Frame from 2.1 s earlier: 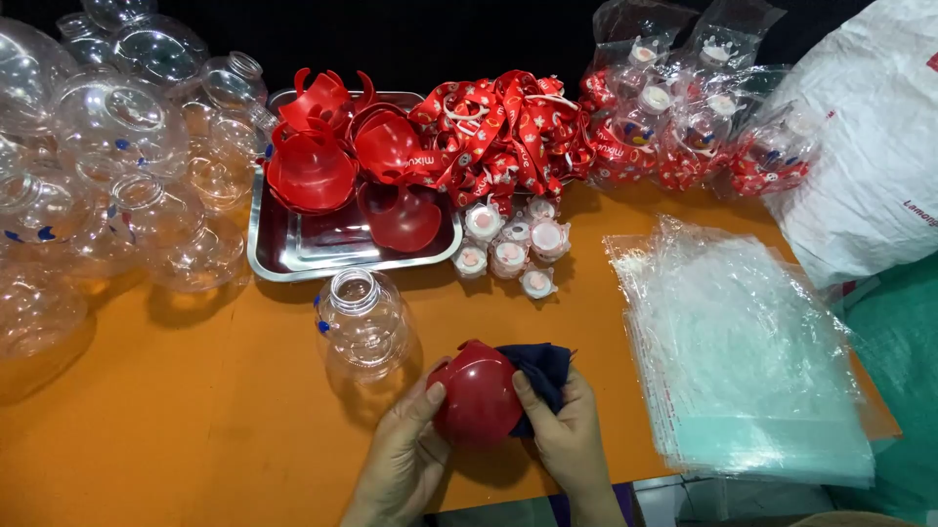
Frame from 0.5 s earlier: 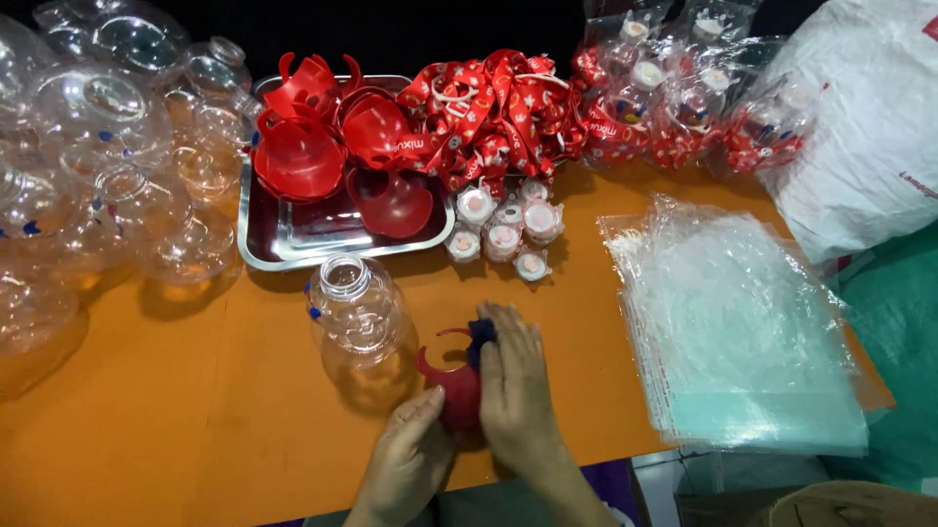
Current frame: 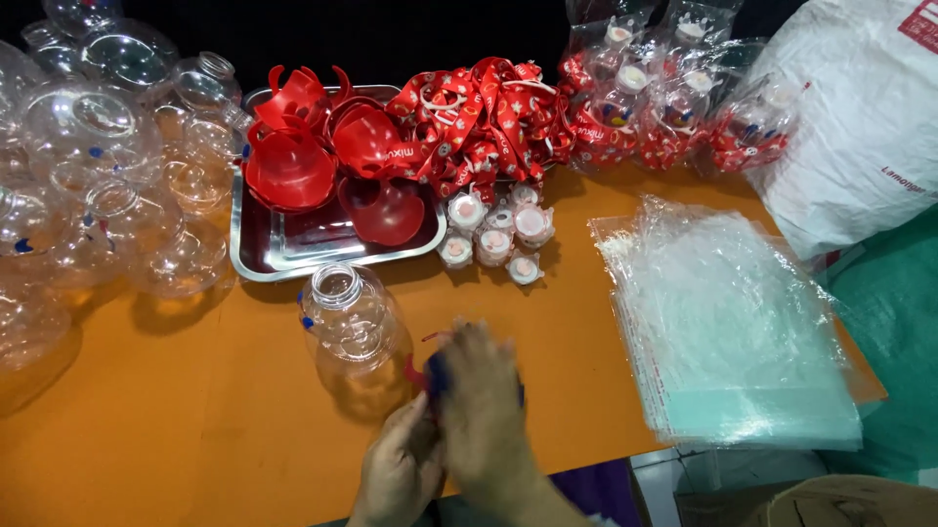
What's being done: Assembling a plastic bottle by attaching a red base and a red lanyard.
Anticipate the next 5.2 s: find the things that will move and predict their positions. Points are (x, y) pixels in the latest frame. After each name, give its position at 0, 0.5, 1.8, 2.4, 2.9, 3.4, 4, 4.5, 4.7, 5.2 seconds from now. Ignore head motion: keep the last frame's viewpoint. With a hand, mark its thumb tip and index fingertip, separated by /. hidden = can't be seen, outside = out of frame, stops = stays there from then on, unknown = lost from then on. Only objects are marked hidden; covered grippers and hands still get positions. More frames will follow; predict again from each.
red plastic bottle base: (435, 384) (461, 407) (472, 421) (480, 465) (493, 451) (475, 416) (453, 423) stops
dark blue cloth: (457, 378) (485, 355) (501, 413) (494, 408) (514, 410) (482, 405) (456, 409) (459, 444) (465, 458) (462, 449)
left hand: (421, 394)/(454, 381) (424, 399)/(465, 403) (439, 408)/(467, 419) (448, 441)/(478, 447) (528, 482)/(491, 423) (443, 414)/(463, 372) (407, 399)/(459, 368) (405, 407)/(461, 371) (420, 430)/(460, 376) (422, 418)/(457, 377)
right hand: (449, 397)/(445, 341) (492, 351)/(482, 387) (474, 458)/(458, 417) (462, 417)/(462, 427) (504, 365)/(497, 393) (491, 414)/(488, 376) (461, 426)/(457, 411) (439, 441)/(426, 431) (454, 428)/(442, 418) (458, 429)/(445, 431)

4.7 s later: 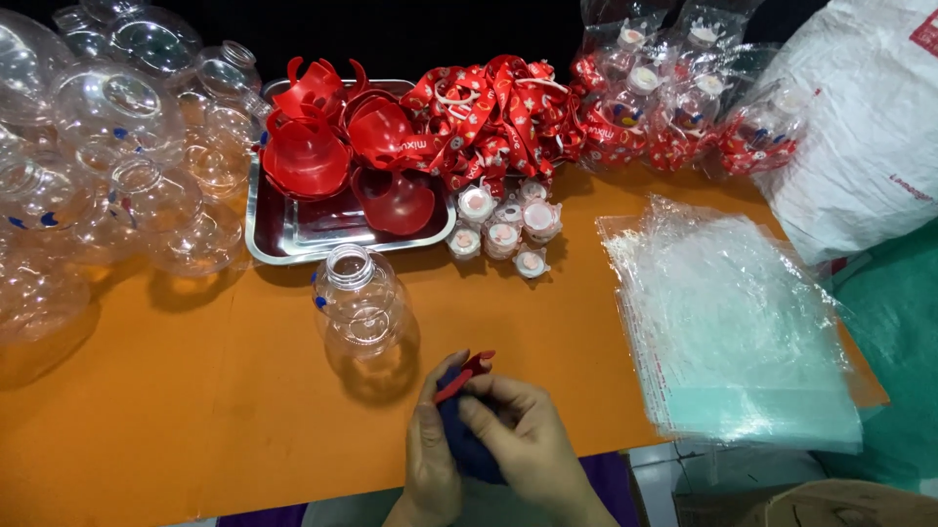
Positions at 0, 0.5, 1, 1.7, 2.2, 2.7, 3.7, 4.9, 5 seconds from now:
red plastic bottle base: (462, 401) (462, 400) (467, 413) (465, 391) (466, 387) (490, 399) (470, 391) (477, 405) (475, 403)
dark blue cloth: (469, 433) (466, 426) (474, 377) (453, 422) (459, 433) (537, 370) (479, 392) (498, 404) (498, 402)
left hand: (426, 403)/(466, 355) (428, 394)/(463, 358) (429, 379)/(480, 392) (416, 382)/(460, 353) (421, 370)/(463, 337) (469, 395)/(492, 419) (466, 389)/(489, 384) (460, 404)/(491, 412) (460, 402)/(490, 409)
right hand: (459, 404)/(447, 395) (462, 407)/(450, 408) (490, 359)/(487, 347) (447, 422)/(445, 418) (447, 453)/(453, 414) (524, 360)/(506, 361) (476, 439)/(486, 355) (490, 401)/(486, 390) (493, 402)/(483, 381)

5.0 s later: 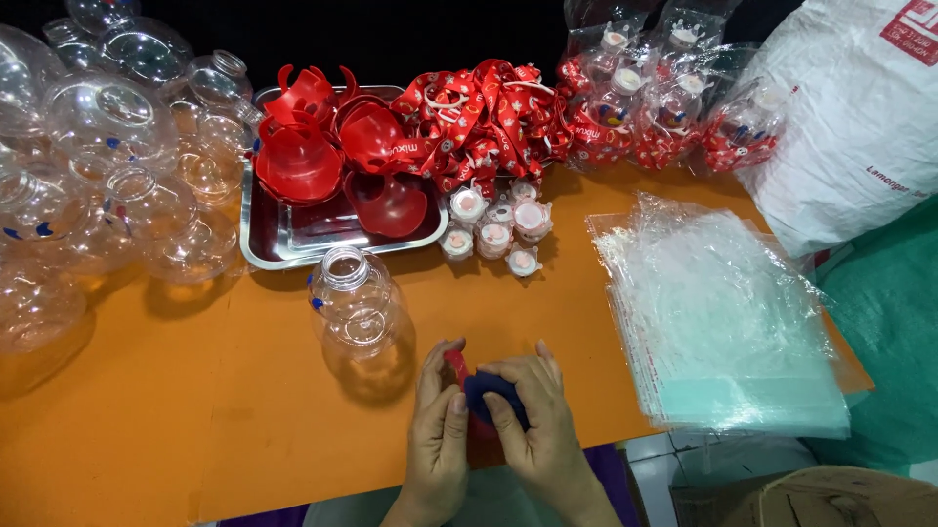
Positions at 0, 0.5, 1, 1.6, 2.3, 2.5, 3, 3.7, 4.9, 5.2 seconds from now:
red plastic bottle base: (472, 397) (482, 393) (470, 382) (491, 392) (496, 365) (466, 368) (456, 378) (460, 375) (453, 382) (450, 384)
dark blue cloth: (494, 395) (519, 362) (484, 387) (534, 371) (552, 351) (495, 362) (481, 377) (487, 341) (464, 353) (466, 373)
left hand: (457, 396)/(487, 403) (454, 383)/(483, 408) (451, 381)/(478, 369) (458, 386)/(470, 362) (475, 386)/(497, 383) (463, 378)/(483, 359) (441, 371)/(473, 364) (434, 370)/(466, 357) (403, 386)/(481, 381) (398, 387)/(472, 391)
right hand: (489, 395)/(479, 376) (525, 363)/(511, 342) (465, 420)/(474, 371) (527, 361)/(509, 354) (552, 345)/(530, 335) (486, 370)/(506, 320) (489, 367)/(484, 321) (498, 353)/(489, 316) (476, 352)/(459, 326) (461, 404)/(449, 358)

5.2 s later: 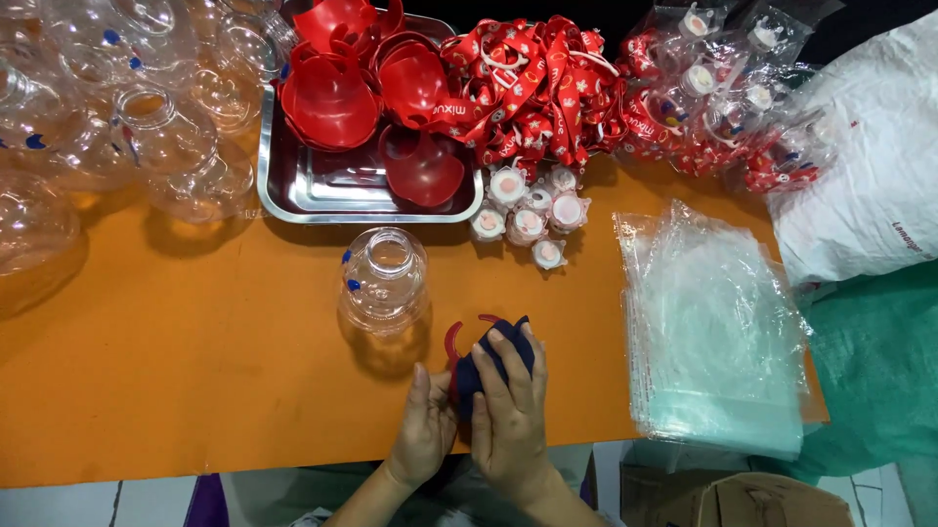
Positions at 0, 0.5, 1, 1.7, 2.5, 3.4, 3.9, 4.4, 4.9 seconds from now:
red plastic bottle base: (469, 369) (478, 393) (509, 399) (493, 421) hidden (483, 356) (490, 371) (495, 370) (511, 380)
dark blue cloth: (491, 366) (492, 364) (511, 350) (489, 392) (495, 355) (496, 373) (517, 348) (522, 378) (552, 402)
left hand: (417, 365)/(489, 380) (442, 374)/(485, 414) (477, 374)/(478, 423) (464, 384)/(479, 429) (483, 356)/(507, 373) (460, 345)/(487, 335) (475, 353)/(500, 367) (476, 357)/(503, 358) (471, 346)/(491, 351)
right hand: (481, 394)/(477, 349) (507, 367)/(483, 322) (520, 331)/(497, 330) (477, 381)/(468, 380) (498, 370)/(496, 330) (447, 422)/(484, 347) (532, 357)/(525, 313) (497, 408)/(530, 357) (559, 386)/(523, 374)

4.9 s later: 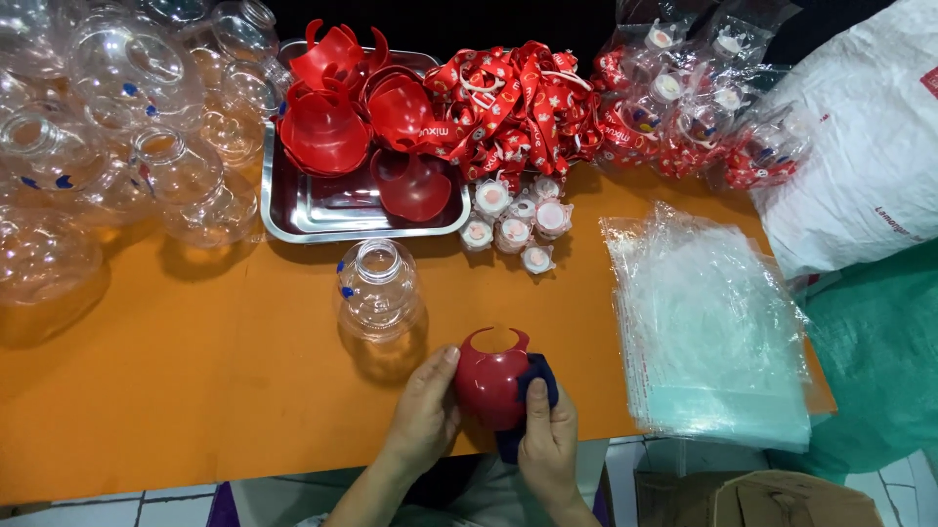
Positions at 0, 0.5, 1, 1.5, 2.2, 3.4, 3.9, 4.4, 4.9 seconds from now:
red plastic bottle base: (492, 381) (472, 387) (460, 382) (454, 379) (458, 375) (464, 395) (465, 391) (468, 388) (462, 383)
dark blue cloth: (532, 398) (481, 428) (455, 402) (454, 382) (507, 377) (482, 360) (492, 376) (526, 375) (469, 383)
left hand: (454, 350)/(474, 354) (439, 362)/(480, 344) (432, 351)/(484, 346) (421, 355)/(476, 345) (445, 383)/(458, 338) (438, 362)/(485, 340) (428, 360)/(481, 344) (434, 363)/(480, 346) (434, 362)/(489, 350)
right hand: (536, 382)/(504, 373) (497, 413)/(459, 390) (451, 408)/(444, 387) (455, 382)/(460, 369) (508, 349)/(492, 347) (485, 359)/(505, 338) (515, 367)/(506, 365) (551, 337)/(563, 325) (478, 410)/(456, 394)

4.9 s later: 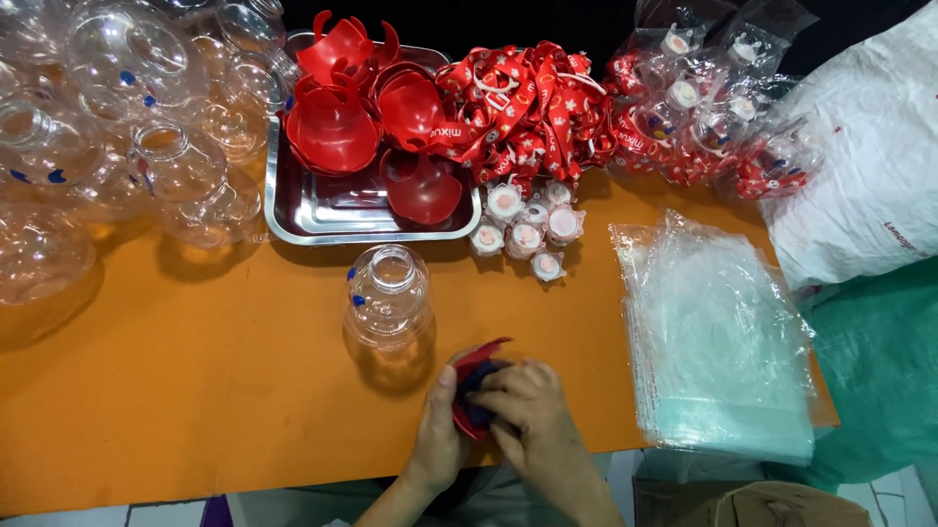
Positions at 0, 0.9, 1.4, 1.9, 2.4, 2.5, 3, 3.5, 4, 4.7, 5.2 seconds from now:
red plastic bottle base: (475, 389) (520, 372) (504, 373) (492, 365) (487, 376) (500, 367) (490, 384) (495, 386) (487, 387) stops
dark blue cloth: (481, 389) (569, 414) (561, 369) (530, 375) (501, 362) (513, 373) (507, 363) (513, 357) (503, 359) (500, 344) (504, 353)
left hand: (447, 367)/(502, 356) (479, 367)/(487, 367) (486, 374)/(513, 364) (479, 381)/(502, 389) (439, 373)/(487, 416) (436, 371)/(511, 369) (433, 374)/(512, 400) (434, 371)/(518, 395) (433, 369)/(504, 401) (429, 369)/(508, 395) (422, 374)/(504, 394)
right hand: (490, 417)/(468, 400) (555, 376)/(545, 375) (550, 357)/(543, 332) (486, 414)/(486, 362) (508, 374)/(495, 339) (468, 408)/(457, 369) (513, 375)/(504, 334) (529, 339)/(502, 318) (514, 345)/(485, 326) (513, 337)/(494, 313) (521, 335)/(492, 320)

